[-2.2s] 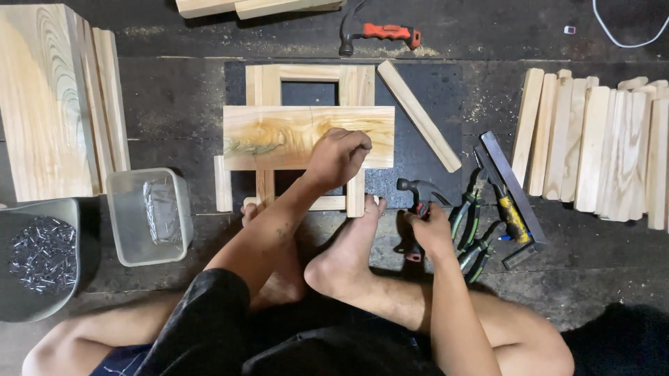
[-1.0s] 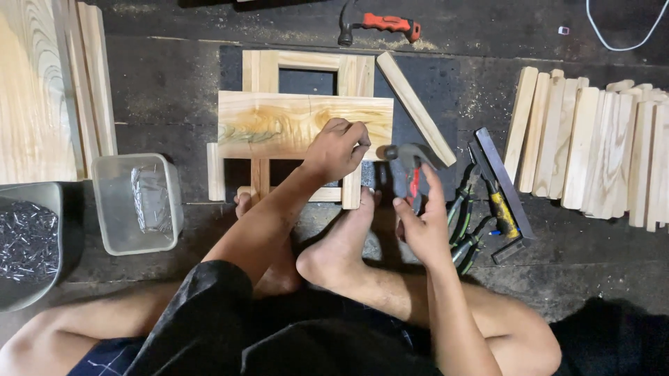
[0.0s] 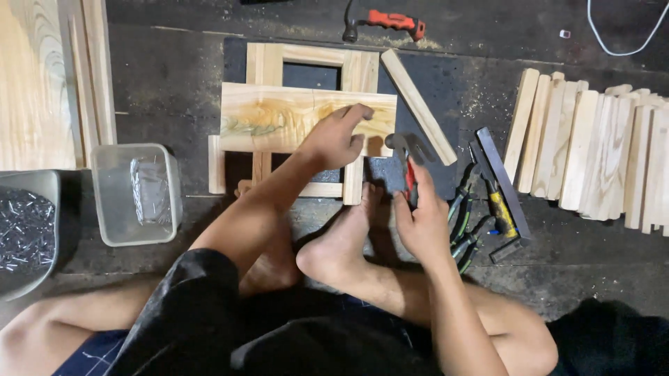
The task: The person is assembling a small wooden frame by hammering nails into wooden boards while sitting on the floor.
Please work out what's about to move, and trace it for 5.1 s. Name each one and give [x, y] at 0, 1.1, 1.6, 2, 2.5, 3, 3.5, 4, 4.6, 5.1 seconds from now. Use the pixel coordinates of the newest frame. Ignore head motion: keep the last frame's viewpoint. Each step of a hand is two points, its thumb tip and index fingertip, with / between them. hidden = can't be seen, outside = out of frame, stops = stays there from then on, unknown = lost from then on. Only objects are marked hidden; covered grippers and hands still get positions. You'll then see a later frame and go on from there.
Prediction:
claw hammer with red and black handle: [410, 173] [402, 159] [399, 164] [396, 176] [386, 178] [482, 268] [469, 290] [385, 293] [385, 267] [395, 284]
left hand: [360, 138]/[369, 115] [370, 101]/[359, 87] [375, 102]/[362, 88] [375, 104]/[363, 91] [366, 108]/[358, 96] [380, 137]/[397, 126] [358, 89]/[357, 73] [323, 121]/[317, 73] [269, 154]/[309, 102] [270, 157]/[306, 107]
right hand: [397, 194]/[408, 158] [395, 187]/[399, 147] [391, 186]/[394, 159] [397, 195]/[401, 175] [385, 199]/[387, 169] [469, 281]/[477, 262] [453, 311]/[466, 294] [387, 312]/[388, 293] [375, 288]/[383, 263] [384, 303]/[394, 282]

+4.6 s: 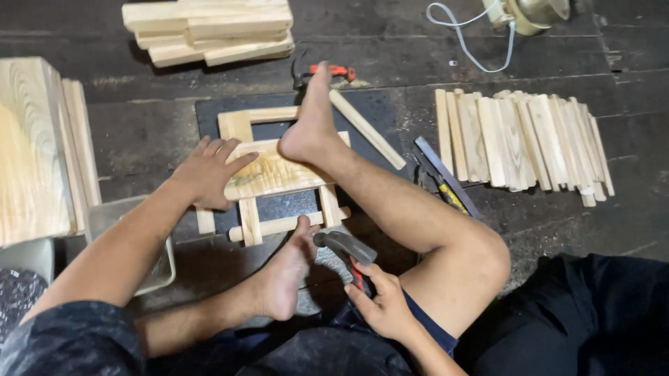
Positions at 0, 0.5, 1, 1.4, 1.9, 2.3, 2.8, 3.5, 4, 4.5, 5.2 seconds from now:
claw hammer with red and black handle: [354, 269] [367, 285] [345, 279] [352, 277] [336, 274] [331, 265] [333, 273] [332, 269] [324, 270] [310, 291] [324, 274]
small steel nail: hidden hidden hidden hidden hidden hidden hidden [173, 232] [208, 205] [211, 207] [219, 202]
left hand: [224, 207]/[253, 154] [226, 209]/[251, 158] [235, 215]/[252, 165] [230, 219]/[250, 170] [224, 219]/[237, 170] [131, 253]/[125, 248] [140, 278]/[149, 262] [174, 230]/[181, 220] [214, 204]/[215, 195] [219, 202]/[219, 197] [225, 203]/[223, 196]
right hand: [351, 291]/[352, 266] [362, 305]/[365, 284] [343, 297]/[341, 274] [349, 296]/[349, 271] [335, 293]/[334, 266] [329, 283]/[327, 256] [327, 289]/[325, 261] [330, 287]/[326, 260] [325, 287]/[320, 261] [315, 304]/[311, 292] [323, 291]/[317, 276]

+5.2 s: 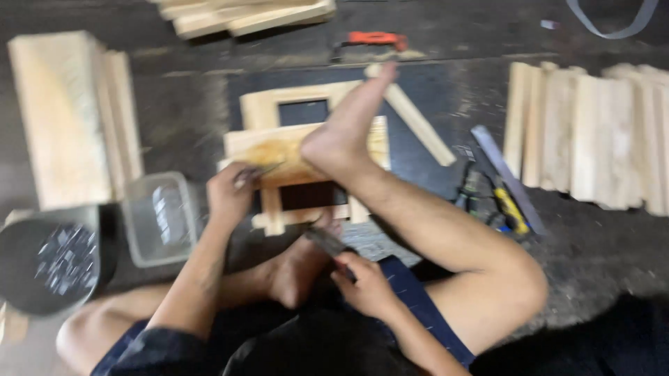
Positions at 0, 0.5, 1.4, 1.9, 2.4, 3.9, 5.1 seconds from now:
claw hammer with red and black handle: [341, 261] [334, 256] [341, 254] [307, 216] [273, 190] [282, 181] [276, 194]
left hand: [253, 177]/[252, 170] [245, 174]/[245, 174] [247, 178]/[248, 174] [261, 174]/[245, 170] [261, 177]/[250, 168] [243, 175]/[227, 162] [257, 181]/[239, 170]
right hand: [337, 277]/[334, 262] [335, 275]/[330, 253] [339, 273]/[336, 245] [303, 237]/[301, 209] [274, 211]/[263, 186] [280, 207]/[279, 184] [281, 209]/[276, 195]

